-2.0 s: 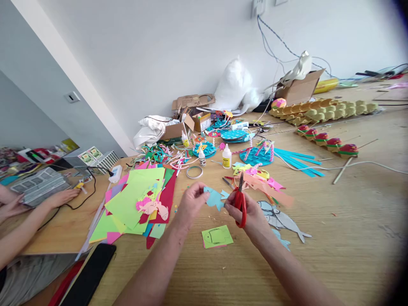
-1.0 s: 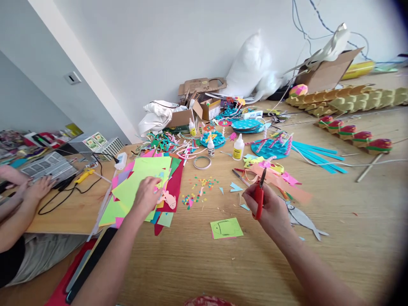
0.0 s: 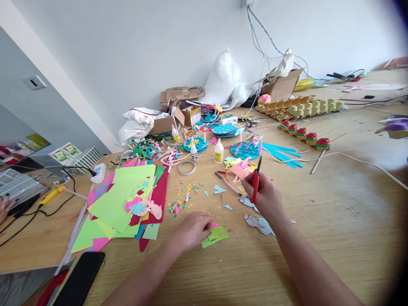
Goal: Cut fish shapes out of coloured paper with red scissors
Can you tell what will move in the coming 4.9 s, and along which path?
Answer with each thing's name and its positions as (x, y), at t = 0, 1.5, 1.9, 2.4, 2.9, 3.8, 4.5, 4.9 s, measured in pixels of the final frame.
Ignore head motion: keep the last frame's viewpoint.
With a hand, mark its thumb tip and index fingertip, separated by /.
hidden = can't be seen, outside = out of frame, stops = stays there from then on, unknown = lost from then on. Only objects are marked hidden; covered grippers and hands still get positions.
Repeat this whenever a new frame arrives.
red-handled scissors: (256, 178) (225, 152) (217, 159) (218, 160) (214, 167) (217, 174) (228, 204) (225, 203)
green paper with a fish drawing: (214, 236) (189, 163) (181, 172) (185, 171) (183, 185) (181, 179) (187, 181) (185, 182)
left hand: (210, 229)/(208, 236) (190, 164)/(188, 167) (198, 167)/(197, 164) (165, 159)/(176, 150) (190, 176)/(186, 181) (187, 174)/(190, 177) (192, 181)/(193, 178) (192, 182)/(192, 177)
right hand: (242, 181)/(246, 184) (205, 160)/(211, 159) (197, 165)/(204, 166) (199, 171)/(204, 170) (197, 174)/(200, 176) (202, 178)/(210, 189) (213, 205)/(232, 218) (212, 202)/(229, 217)

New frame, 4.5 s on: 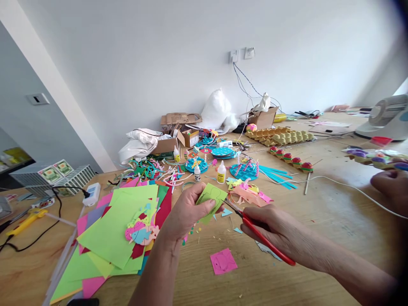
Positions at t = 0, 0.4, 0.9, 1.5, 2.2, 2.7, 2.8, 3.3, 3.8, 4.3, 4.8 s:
green paper with a fish drawing: (211, 201) (210, 202) (210, 202) (212, 203) (214, 204) (216, 207) (216, 207) (216, 208) (217, 209) (217, 211) (221, 213)
left hand: (217, 201)/(216, 198) (217, 202)/(215, 197) (216, 202)/(216, 199) (217, 203)/(217, 199) (220, 203)/(221, 202) (224, 204)/(223, 205) (223, 204)/(222, 205) (224, 205)/(223, 206) (224, 205)/(224, 208) (227, 201)/(221, 205) (229, 202)/(225, 202)
right hand: (237, 226)/(257, 239) (235, 223)/(253, 238) (237, 221)/(254, 237) (239, 220)/(253, 234) (241, 222)/(257, 237) (241, 223)/(257, 238) (241, 223)/(257, 237) (242, 224)/(258, 238) (244, 224)/(259, 239) (238, 228)/(254, 243) (239, 223)/(239, 240)

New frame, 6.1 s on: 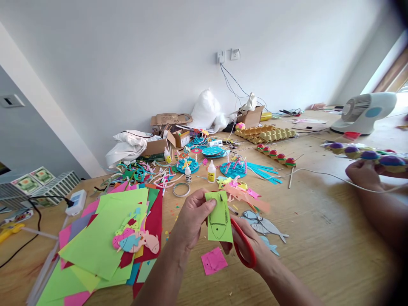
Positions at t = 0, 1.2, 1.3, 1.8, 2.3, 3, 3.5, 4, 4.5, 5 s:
red-handled scissors: (240, 238) (239, 246) (239, 247) (239, 246) (240, 247) (242, 249) (245, 247) (247, 244) stops
green paper with a fish drawing: (219, 218) (226, 219) (226, 219) (228, 220) (229, 220) (227, 222) (224, 225) (228, 228) (227, 230) (225, 235)
left hand: (219, 200)/(213, 204) (222, 201)/(220, 211) (222, 202)/(219, 211) (222, 201)/(220, 211) (222, 201)/(219, 211) (221, 201)/(219, 211) (220, 203)/(218, 213) (223, 206)/(223, 215) (224, 207)/(221, 217) (225, 214)/(220, 221)
right hand: (219, 221)/(224, 242) (222, 223)/(215, 233) (223, 224)/(215, 234) (224, 223)/(212, 233) (224, 227)/(218, 245) (221, 228)/(224, 248) (218, 232)/(226, 253) (221, 233)/(220, 250) (231, 232)/(227, 250) (230, 235)/(235, 258)

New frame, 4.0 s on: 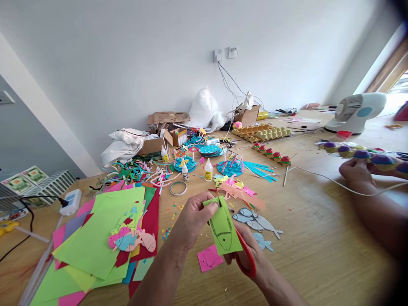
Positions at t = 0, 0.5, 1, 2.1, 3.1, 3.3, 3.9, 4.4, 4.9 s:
red-handled scissors: (241, 241) (240, 240) (241, 240) (247, 247) (256, 255) (258, 256) (245, 215) (223, 221) (221, 221)
green paper with a fish drawing: (222, 225) (222, 228) (219, 233) (217, 244) (217, 252) (216, 254) (218, 192) (196, 197) (194, 198)
left hand: (219, 204)/(218, 212) (219, 205)/(216, 214) (220, 211)/(215, 219) (221, 222)/(218, 228) (224, 233)/(218, 236) (223, 235)/(218, 239) (206, 212)/(222, 190) (209, 194)/(210, 201) (207, 192)/(206, 198)
right hand: (216, 230)/(215, 247) (225, 229)/(222, 247) (225, 232)/(230, 255) (234, 244)/(247, 267) (239, 250)/(262, 271) (242, 254)/(267, 272) (235, 209)/(234, 231) (215, 213)/(213, 234) (211, 214)/(212, 233)

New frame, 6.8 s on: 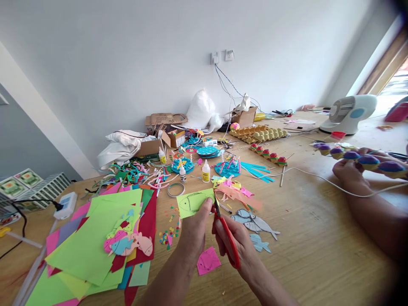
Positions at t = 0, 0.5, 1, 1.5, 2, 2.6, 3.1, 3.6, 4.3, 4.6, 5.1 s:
red-handled scissors: (222, 224) (222, 224) (224, 225) (224, 225) (226, 226) (227, 226) (229, 227) (229, 228) (232, 236) stops
left hand: (209, 197)/(207, 198) (210, 198)/(208, 199) (210, 198)/(209, 197) (211, 199)/(211, 199) (215, 200)/(213, 203) (215, 201)/(216, 203) (216, 202)/(219, 200) (216, 202)/(221, 210) (214, 208)/(217, 210) (214, 208)/(217, 210) (216, 208)/(220, 207)
right hand: (213, 217)/(216, 238) (213, 219)/(215, 238) (214, 218)/(217, 238) (214, 221)/(219, 240) (217, 223)/(219, 239) (216, 221)/(224, 241) (219, 223)/(224, 243) (219, 223)/(227, 244) (220, 229)/(229, 251) (220, 231)/(230, 255) (221, 230)/(229, 251)

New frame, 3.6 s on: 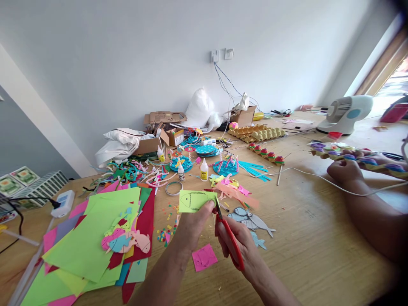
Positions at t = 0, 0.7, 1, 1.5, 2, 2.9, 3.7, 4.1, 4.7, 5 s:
red-handled scissors: (225, 225) (228, 233) (228, 234) (229, 234) (230, 234) (233, 240) stops
green paper with a fish drawing: (197, 201) (197, 200) (197, 197) (198, 198) (199, 199) (198, 200) (204, 195) stops
left hand: (213, 200)/(218, 207) (211, 206)/(214, 208) (211, 205)/(214, 208) (213, 205)/(216, 205) (215, 205)/(218, 204) (214, 212)/(216, 213) (214, 211)/(217, 219) (213, 209)/(220, 217) (214, 211)/(221, 216) (214, 212)/(218, 218)
right hand: (216, 220)/(223, 241) (217, 226)/(225, 248) (216, 228)/(226, 251) (217, 227)/(225, 248) (219, 227)/(224, 250) (221, 234)/(231, 256) (223, 234)/(237, 255) stops

